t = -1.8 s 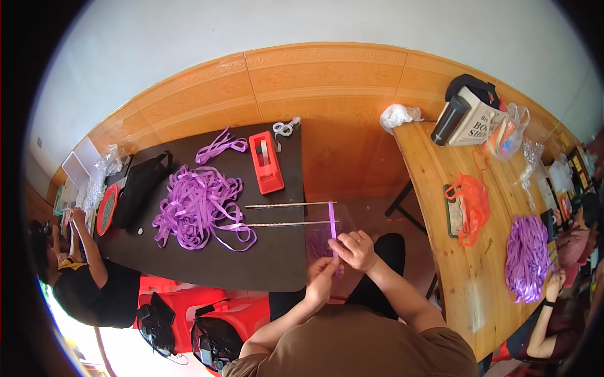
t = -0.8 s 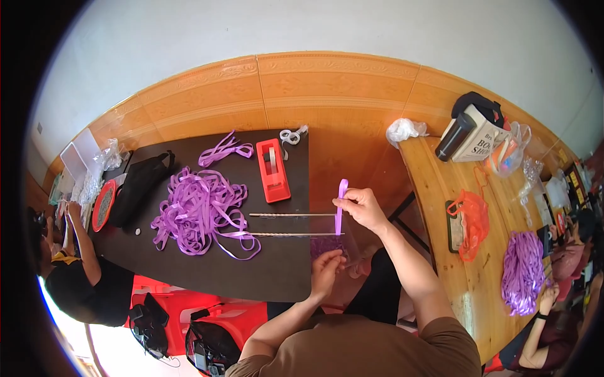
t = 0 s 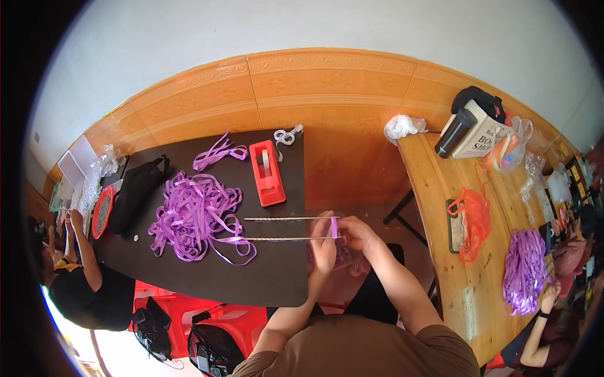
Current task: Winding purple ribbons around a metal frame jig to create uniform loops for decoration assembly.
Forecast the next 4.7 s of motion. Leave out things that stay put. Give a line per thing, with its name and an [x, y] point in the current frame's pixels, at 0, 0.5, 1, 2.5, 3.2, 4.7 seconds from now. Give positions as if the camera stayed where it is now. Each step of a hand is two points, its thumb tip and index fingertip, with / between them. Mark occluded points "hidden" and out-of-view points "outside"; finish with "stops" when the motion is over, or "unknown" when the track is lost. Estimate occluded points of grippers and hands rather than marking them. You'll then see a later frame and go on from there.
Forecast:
left hand: [333, 227]/[331, 216] [330, 235]/[335, 230] [326, 239]/[331, 229] [314, 235]/[336, 236] [317, 237]/[336, 237] [315, 230]/[332, 242]
right hand: [334, 222]/[333, 226] [340, 245]/[334, 240] [336, 246]/[333, 248] [324, 196]/[322, 202] [269, 178]/[272, 185] [338, 227]/[341, 229]

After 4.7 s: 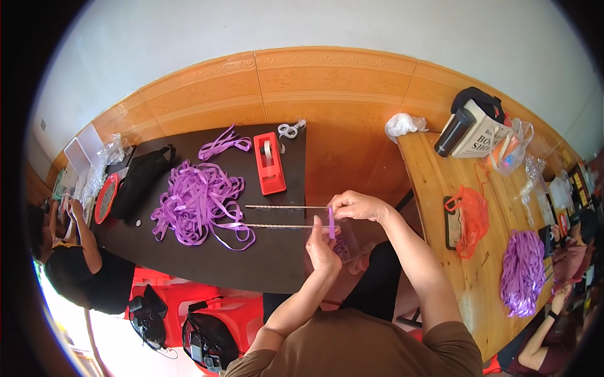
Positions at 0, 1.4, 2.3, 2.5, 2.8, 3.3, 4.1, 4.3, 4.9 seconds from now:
left hand: [313, 220]/[330, 232] [324, 216]/[328, 221] [328, 222]/[330, 228] stops
right hand: [335, 218]/[338, 220] [339, 215]/[341, 220] [327, 218]/[323, 221] [328, 216]/[326, 221] [326, 219]/[321, 218] [327, 215]/[323, 216] [325, 220]/[328, 219] [325, 220]/[329, 220] [341, 219]/[337, 218]

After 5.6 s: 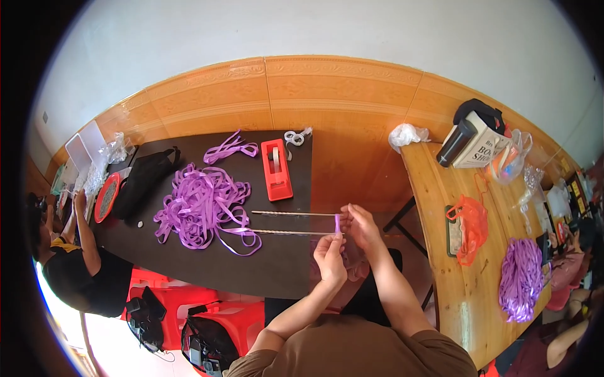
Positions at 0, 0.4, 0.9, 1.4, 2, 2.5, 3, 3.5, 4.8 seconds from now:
purple ribbon loop: [338, 224] [353, 230] hidden hidden hidden hidden hidden hidden hidden
purple ribbon loop: hidden hidden [244, 238] [268, 248] [297, 240] [322, 248] [337, 258] [384, 251] [350, 232]
purple ribbon loop: hidden hidden hidden [242, 225] [238, 217] [248, 211] [242, 215] [237, 219] [237, 219]
left hand: [339, 235]/[340, 237] [371, 293]/[375, 288] [264, 260]/[259, 257] [298, 267]/[296, 261] [214, 224]/[219, 220] [219, 210]/[230, 191] [251, 231]/[258, 214] [323, 265]/[326, 265] [352, 241]/[353, 242]
right hand: [347, 211]/[341, 211] [352, 216]/[353, 210] [362, 222]/[361, 217] [313, 275]/[311, 270] [348, 244]/[346, 242] [377, 247]/[373, 245] [391, 262]/[385, 260] [446, 241]/[445, 238] [357, 218]/[351, 210]

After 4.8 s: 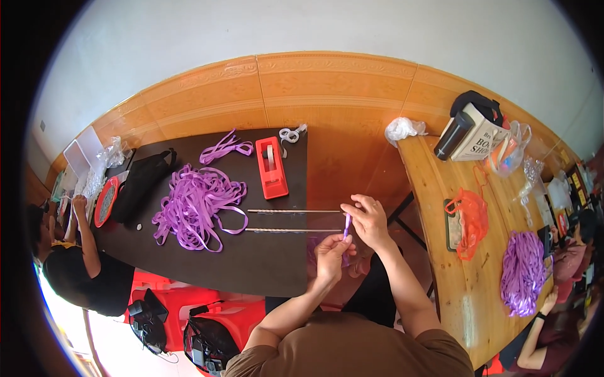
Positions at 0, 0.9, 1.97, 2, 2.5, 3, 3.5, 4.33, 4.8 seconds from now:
purple ribbon loop: [346, 229] [331, 226] [330, 249] [330, 249] [333, 244] [334, 242] [335, 244] [333, 209] [334, 221]
left hand: [348, 238]/[350, 239] [333, 239]/[337, 237] [327, 278]/[329, 276] [327, 279]/[328, 276] [334, 251]/[336, 245] [335, 252]/[340, 249] [335, 256]/[342, 254] [347, 270]/[351, 266] [333, 223]/[327, 207]
right hand: [353, 215]/[346, 207] [331, 252]/[327, 248] [326, 288]/[325, 286] [327, 290]/[326, 287] [329, 306]/[329, 302] [330, 309]/[328, 306] [343, 246]/[342, 234] [329, 196]/[333, 203] [334, 206]/[338, 212]

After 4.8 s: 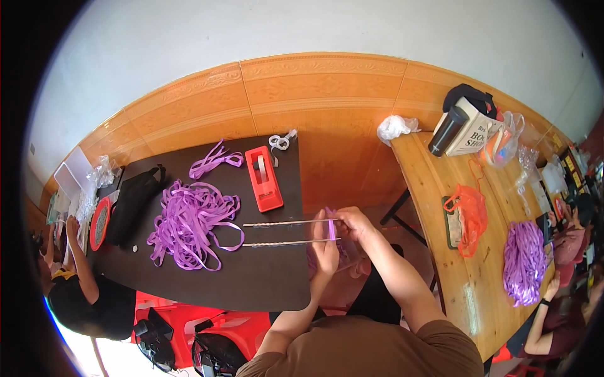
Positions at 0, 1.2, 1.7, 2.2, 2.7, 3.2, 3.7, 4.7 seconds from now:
purple ribbon loop: [331, 227] [332, 249] [332, 247] [334, 245] [336, 251] [332, 222] [331, 216] [331, 230]
left hand: [331, 230]/[323, 215] [332, 240]/[337, 237] [336, 262]/[340, 259] [340, 278]/[344, 280] [342, 294]/[351, 293] [343, 274]/[349, 272] [329, 231]/[326, 222] [329, 239]/[334, 233]
right hand: [330, 212]/[334, 218] [335, 285]/[335, 279] [335, 294]/[334, 284] [342, 266]/[335, 258] [337, 265]/[335, 259] [331, 219]/[330, 220] [325, 207]/[329, 213] [336, 248]/[332, 248]

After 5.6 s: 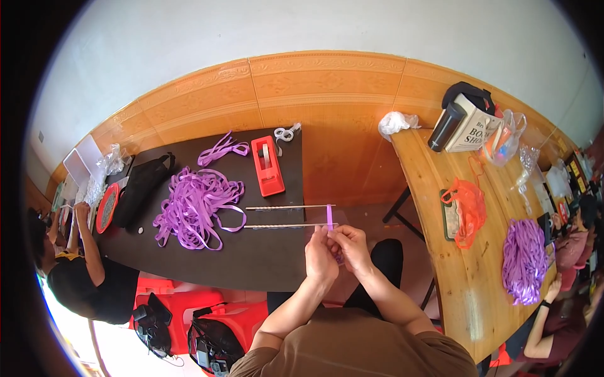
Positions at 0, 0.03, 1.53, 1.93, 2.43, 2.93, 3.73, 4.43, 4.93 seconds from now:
piece of clear tape: hidden hidden hidden [294, 184] [324, 209] [327, 211] [330, 211] [339, 214] [336, 214]
left hand: [318, 228]/[333, 228] [317, 227]/[333, 228] [321, 232]/[335, 224] [318, 226]/[333, 227] [313, 222]/[328, 229] [319, 216]/[326, 223] [322, 214]/[326, 220] stops
right hand: [333, 230]/[331, 236] [335, 230]/[332, 236] [278, 185]/[284, 189] [301, 187]/[304, 191] [334, 215]/[340, 216] [333, 215]/[338, 216] [320, 201]/[340, 214] [339, 195]/[346, 210] [340, 216]/[339, 218]

